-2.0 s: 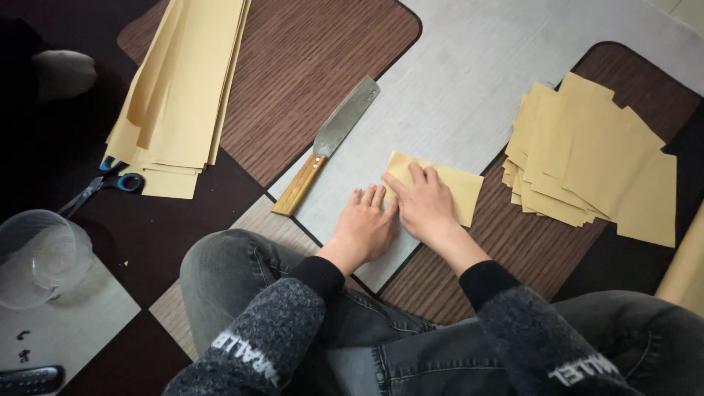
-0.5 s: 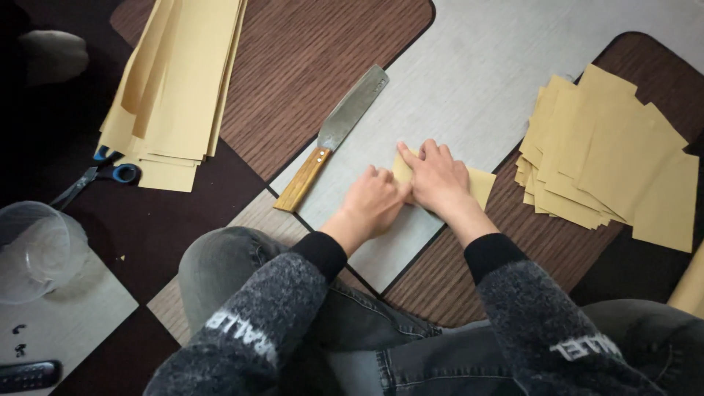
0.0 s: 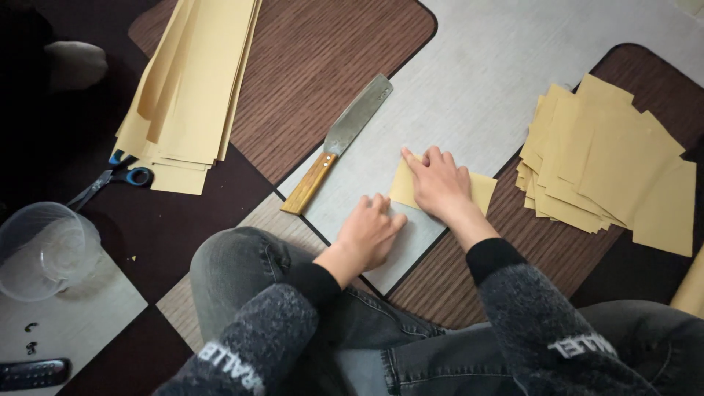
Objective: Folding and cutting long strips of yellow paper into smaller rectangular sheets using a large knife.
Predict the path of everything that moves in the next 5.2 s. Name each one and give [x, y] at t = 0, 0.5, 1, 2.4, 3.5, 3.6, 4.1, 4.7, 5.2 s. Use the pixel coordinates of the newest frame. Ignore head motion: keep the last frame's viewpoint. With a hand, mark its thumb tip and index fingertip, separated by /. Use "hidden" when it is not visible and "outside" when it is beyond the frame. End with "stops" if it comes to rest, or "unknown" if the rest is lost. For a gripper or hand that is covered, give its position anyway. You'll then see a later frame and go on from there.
large knife with wooden handle: [338, 142] [338, 142] [338, 142] [338, 142] [366, 131] [353, 131] [347, 149] [351, 153] [389, 168]
small folded yellow paper: [442, 189] [441, 189] [442, 205] [465, 201] [508, 170] [511, 167] [509, 166] [510, 166] [478, 184]
left hand: [385, 235]/[390, 222] [383, 232]/[393, 218] [387, 203]/[389, 186] [379, 163]/[375, 162] [359, 162]/[339, 142] [347, 160]/[326, 138] [336, 178]/[319, 151] [338, 181]/[322, 154] [375, 191]/[365, 169]
right hand: [418, 174]/[405, 156] [438, 188]/[454, 151] [447, 207]/[455, 196] [471, 210]/[473, 210] [518, 176]/[511, 178] [520, 175]/[512, 175] [518, 173]/[510, 177] [518, 172]/[510, 176] [482, 192]/[485, 195]

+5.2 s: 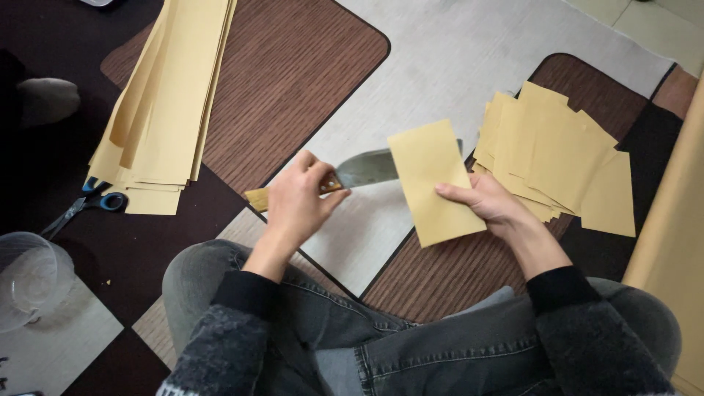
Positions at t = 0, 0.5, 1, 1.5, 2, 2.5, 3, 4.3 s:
large knife with wooden handle: [354, 173] [362, 173] [336, 166] [361, 174] [339, 166] [367, 170] [343, 163] [367, 175]
small folded yellow paper: [437, 183] [426, 192] [438, 181] [423, 194] [446, 181] [424, 191] [446, 178] [427, 196]
left hand: [343, 195]/[332, 175] [350, 196]/[339, 175] [325, 191]/[314, 168] [350, 196]/[339, 175] [328, 190]/[315, 168] [356, 191]/[347, 171] [332, 187]/[321, 164] [355, 198]/[345, 176]
right hand: [440, 189]/[444, 192] [428, 200]/[434, 202] [441, 191]/[448, 193] [425, 203]/[431, 205] [449, 190]/[454, 192] [427, 200]/[433, 202] [451, 188]/[455, 189] [431, 205]/[437, 205]

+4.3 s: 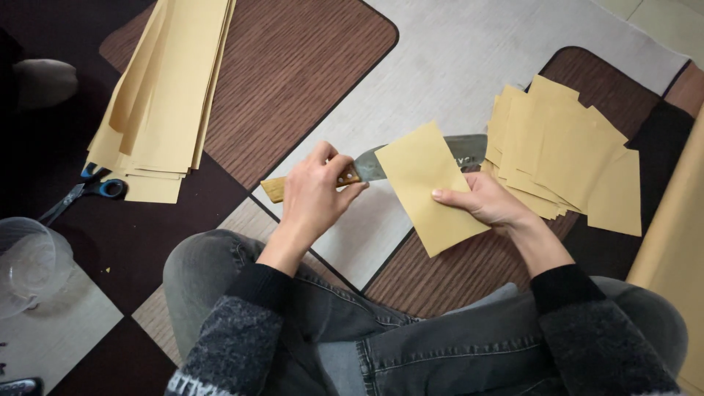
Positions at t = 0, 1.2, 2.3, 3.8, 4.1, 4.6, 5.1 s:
large knife with wooden handle: [373, 165] [347, 154] [361, 162] [312, 151] [315, 163] stops
small folded yellow paper: [432, 188] [451, 181] [442, 191] [456, 168] [463, 163] [431, 176] [405, 155]
left hand: [360, 188]/[350, 166] [335, 177]/[325, 153] [348, 185]/[339, 163] [306, 176]/[293, 166] [307, 186]/[295, 174] [403, 201]/[397, 206] [392, 185]/[385, 183]
right hand: [437, 197]/[442, 198] [456, 190]/[464, 193] [448, 200]/[455, 202] [460, 174]/[461, 182] [465, 165]/[462, 176] [436, 179]/[426, 190] [430, 195]/[428, 190]

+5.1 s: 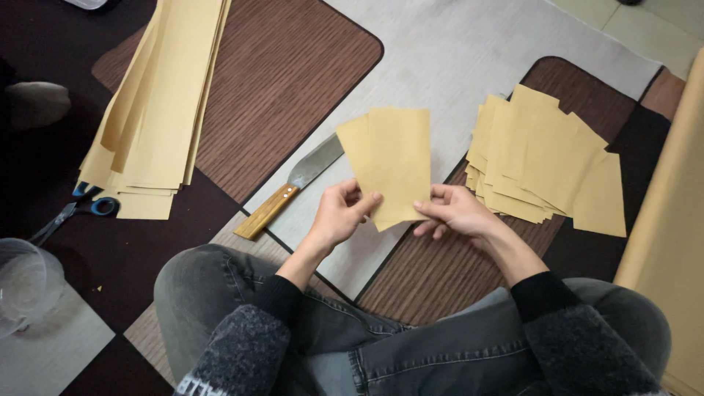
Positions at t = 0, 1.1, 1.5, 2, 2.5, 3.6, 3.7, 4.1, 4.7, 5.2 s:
small folded yellow paper: [388, 167] [530, 149] stops
long yellow paper strip: hidden hidden hidden [190, 82] [184, 78] [334, 125] [336, 125] [336, 151] [365, 150] [368, 129]
left hand: [380, 196]/[374, 195] [373, 199]/[372, 196] [345, 181]/[344, 169] [199, 184]/[174, 172] [187, 186]/[190, 183] [383, 192]/[377, 199] [377, 184]/[382, 204] [353, 163]/[362, 176] [325, 147]/[338, 151] [275, 132]/[292, 127]
right hand: [418, 205]/[417, 200] [554, 167]/[590, 153] [455, 162]/[453, 183] [413, 202]/[420, 219] [411, 202]/[418, 218] [445, 184]/[449, 176] [444, 181]/[448, 172] [461, 191]/[456, 189] [518, 191]/[506, 194] [542, 174]/[541, 179]

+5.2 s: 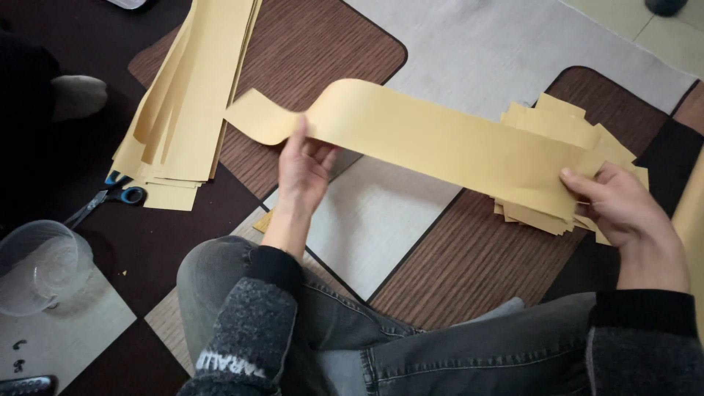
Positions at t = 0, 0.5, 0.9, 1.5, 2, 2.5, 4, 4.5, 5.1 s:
long yellow paper strip: [391, 123] [406, 145] [338, 153] [382, 177] [382, 192] [380, 192] [381, 187] stops
left hand: [300, 122]/[316, 119] [260, 122]/[262, 117] [177, 115]/[184, 105] [419, 198]/[436, 171] [425, 229]/[434, 204] [421, 228]/[430, 207] [424, 225]/[432, 204] stops
right hand: [568, 176]/[568, 182] [597, 165]/[596, 168] [564, 166]/[560, 162] [468, 198]/[467, 197] [474, 202]/[473, 204] [472, 207]/[469, 206] [477, 200]/[470, 204] [475, 193]/[469, 204] [466, 196]/[468, 204]

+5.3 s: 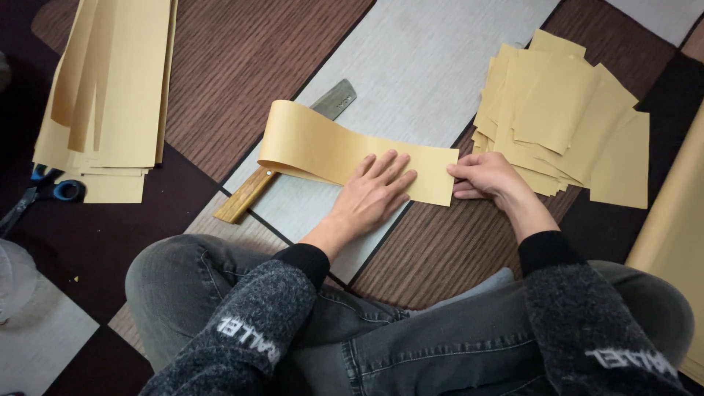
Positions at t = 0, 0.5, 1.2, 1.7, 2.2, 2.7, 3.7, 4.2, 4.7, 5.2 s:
long yellow paper strip: [359, 155] [389, 162] [459, 167] [463, 167] [460, 170] [455, 173] [460, 171] stops
left hand: [408, 197]/[415, 171] [398, 177]/[404, 147] [389, 179]/[386, 141] [381, 178]/[381, 144] [368, 182]/[370, 147] [366, 185]/[368, 151] [361, 218]/[377, 189] [365, 226]/[382, 199] [363, 229]/[378, 194] [365, 219]/[372, 186]
right hand: [450, 169]/[456, 172] [482, 160]/[486, 161] [554, 164]/[556, 169] [560, 163]/[559, 166] [559, 168]/[558, 172] [507, 127]/[508, 123] [380, 169]/[375, 148] [379, 169]/[377, 155] [372, 164]/[366, 147] [411, 158]/[410, 131]

